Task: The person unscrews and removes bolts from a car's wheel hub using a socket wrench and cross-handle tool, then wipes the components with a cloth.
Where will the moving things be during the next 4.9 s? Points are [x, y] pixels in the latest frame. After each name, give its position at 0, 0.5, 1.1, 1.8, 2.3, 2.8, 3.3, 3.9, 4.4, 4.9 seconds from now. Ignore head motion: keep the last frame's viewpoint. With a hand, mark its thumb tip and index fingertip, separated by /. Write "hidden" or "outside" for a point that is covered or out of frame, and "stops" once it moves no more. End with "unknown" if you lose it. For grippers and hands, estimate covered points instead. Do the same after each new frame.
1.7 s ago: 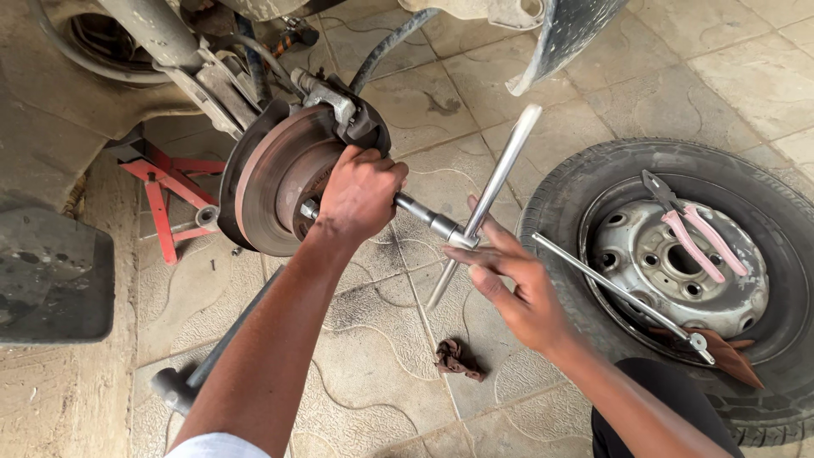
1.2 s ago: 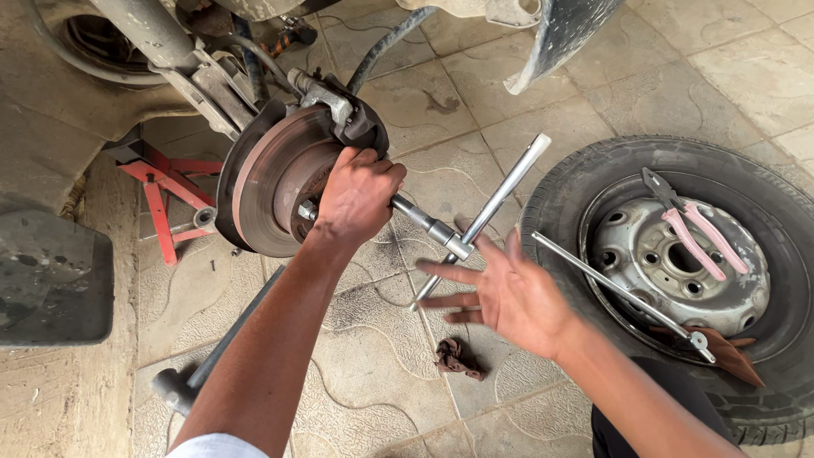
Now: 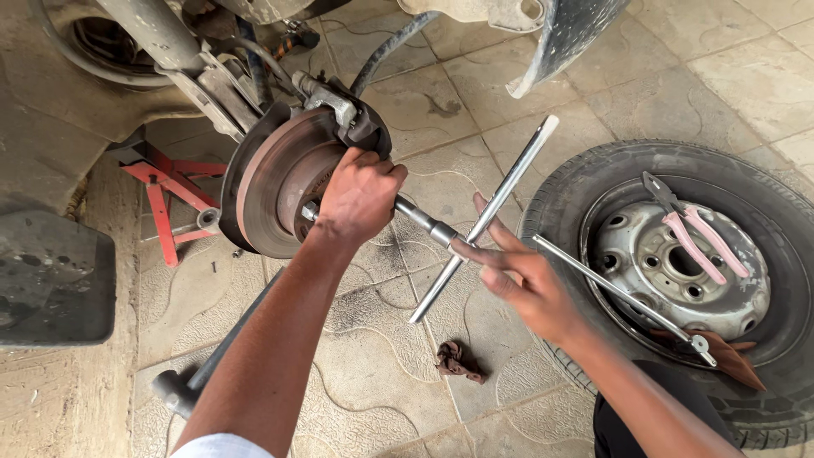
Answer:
right hand: [491, 264]/[464, 243] [528, 220]/[469, 244] [525, 234]/[503, 232] [482, 264]/[470, 269] [526, 217]/[474, 228] [506, 241]/[490, 236] [501, 242]/[456, 229] [532, 220]/[465, 228] [533, 233]/[508, 252] [509, 235]/[457, 242]

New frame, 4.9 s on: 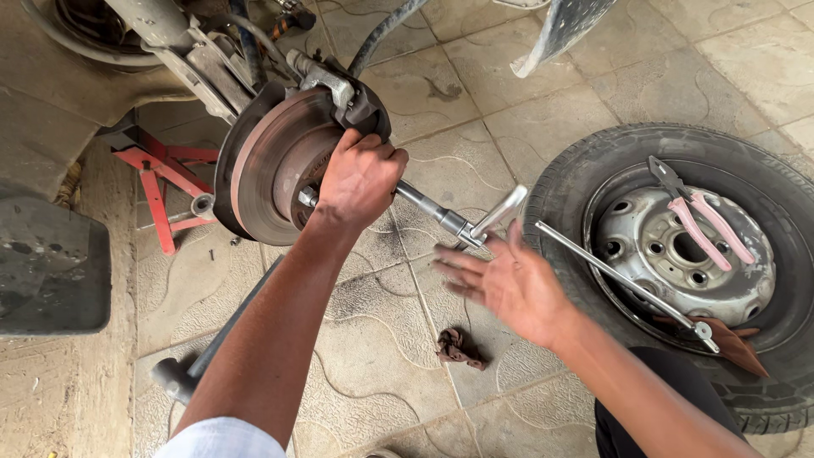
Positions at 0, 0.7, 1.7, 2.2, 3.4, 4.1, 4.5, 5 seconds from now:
chrome T-handle socket wrench: [468, 234] [463, 241] [467, 231] [464, 240] [474, 223] [477, 226] [483, 218] [479, 244]
right hand: [514, 220]/[460, 228] [507, 231]/[466, 227] [498, 239]/[465, 235] [524, 211]/[474, 227] [498, 237]/[464, 221] [496, 222]/[468, 236] [484, 240]/[475, 214] [471, 264]/[466, 233]

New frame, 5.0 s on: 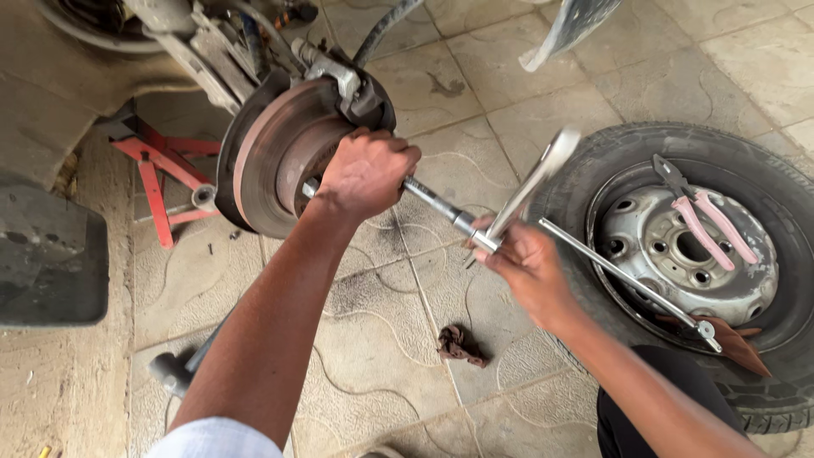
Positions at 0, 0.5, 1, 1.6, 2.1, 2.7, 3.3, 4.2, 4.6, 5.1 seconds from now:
chrome T-handle socket wrench: [483, 238] [489, 236] [505, 237] [520, 228] [508, 258] [514, 248] [520, 253] [511, 254] [509, 257] [488, 249]
left hand: [390, 171]/[398, 166] [394, 177]/[402, 166] [377, 175]/[396, 158] [374, 172]/[393, 162] [345, 161]/[385, 124] [386, 152]/[397, 118] [402, 309]/[410, 301] [391, 290]/[394, 273] [393, 287]/[400, 272] [403, 232]/[429, 202]
right hand: [476, 258]/[471, 226] [481, 241]/[466, 218] [502, 234]/[487, 227] [521, 223]/[507, 220] [504, 244]/[492, 252] [511, 235]/[497, 244] [512, 238]/[506, 247] [505, 241]/[498, 250] [501, 246]/[496, 252] [495, 235]/[476, 236]

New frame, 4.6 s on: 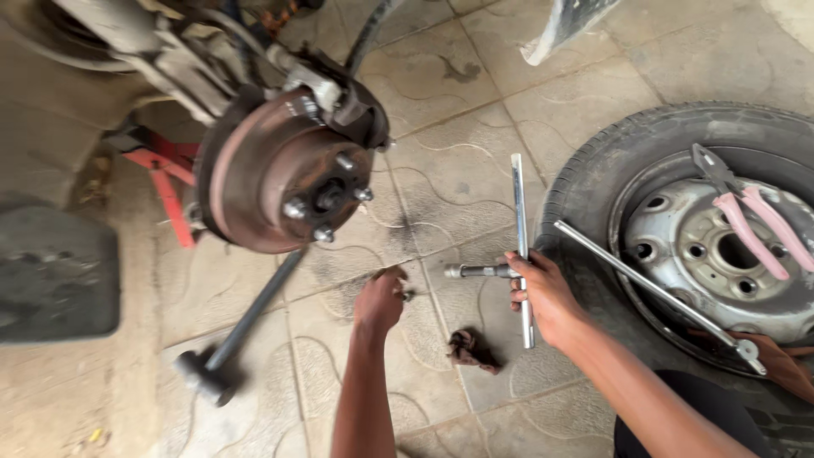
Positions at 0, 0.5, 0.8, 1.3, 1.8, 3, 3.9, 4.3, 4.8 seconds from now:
chrome T-handle socket wrench: [518, 270] [486, 271] [477, 264] [481, 246] [478, 254] [464, 245] [468, 250] [461, 248] [456, 245]
left hand: [400, 294]/[407, 278] [391, 256]/[420, 222] [382, 245]/[403, 209] [355, 215]/[391, 163] [365, 206]/[386, 180] [421, 238]/[407, 222] [412, 229]/[407, 215] [406, 220]/[407, 215] [405, 205]/[408, 204]
right hand: [509, 258]/[504, 264] [496, 254]/[476, 254] [480, 250]/[461, 245] [487, 236]/[469, 230] [478, 245]/[462, 237] [447, 247]/[446, 214] [423, 251]/[419, 218] [418, 262]/[419, 225] [421, 256]/[420, 220]

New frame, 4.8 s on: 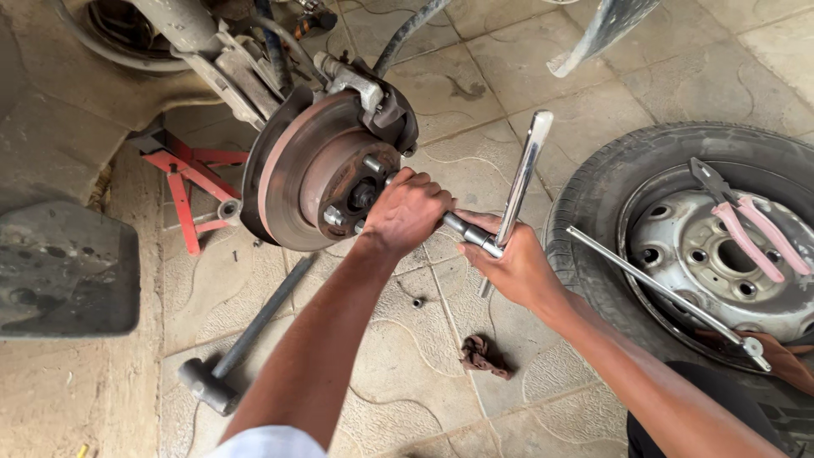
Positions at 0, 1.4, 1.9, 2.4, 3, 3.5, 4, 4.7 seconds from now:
chrome T-handle socket wrench: [491, 244] [484, 246] [487, 326] [510, 260] [502, 251] [499, 240] [490, 247] [496, 250]
left hand: [438, 207]/[441, 206] [351, 119]/[324, 95] [348, 117]/[320, 101] [350, 115]/[322, 103] [349, 111]/[321, 101] [355, 116]/[332, 101] [454, 228]/[481, 187] [445, 222]/[446, 223]
right hand: [460, 253]/[458, 219] [465, 262]/[451, 258] [478, 340]/[468, 335] [493, 256]/[483, 256] [484, 245]/[476, 246] [468, 252]/[455, 200] [488, 257]/[453, 226] [512, 255]/[512, 237]

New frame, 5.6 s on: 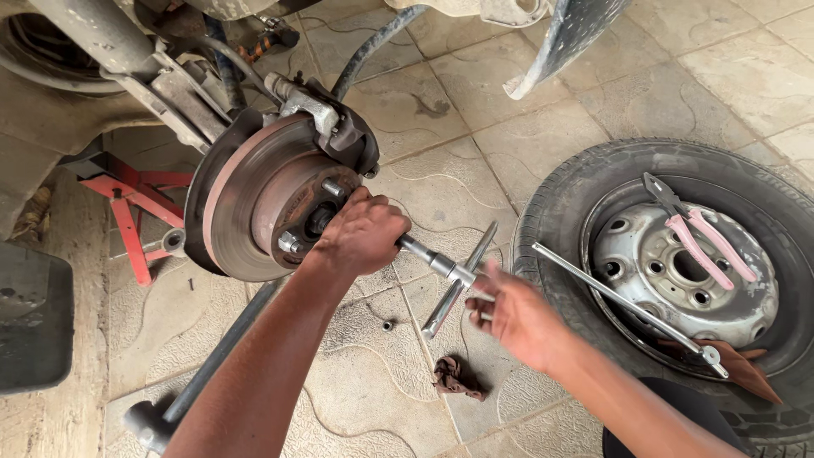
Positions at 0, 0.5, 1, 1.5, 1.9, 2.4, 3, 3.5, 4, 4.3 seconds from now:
right hand: [489, 260]/[477, 272] [470, 289]/[464, 254] [489, 266]/[477, 263] [460, 296]/[453, 254] [462, 305]/[445, 280] [488, 260]/[476, 269] [452, 303]/[451, 256] [483, 271]/[450, 254] [507, 261]/[496, 254] [486, 269]/[446, 270]

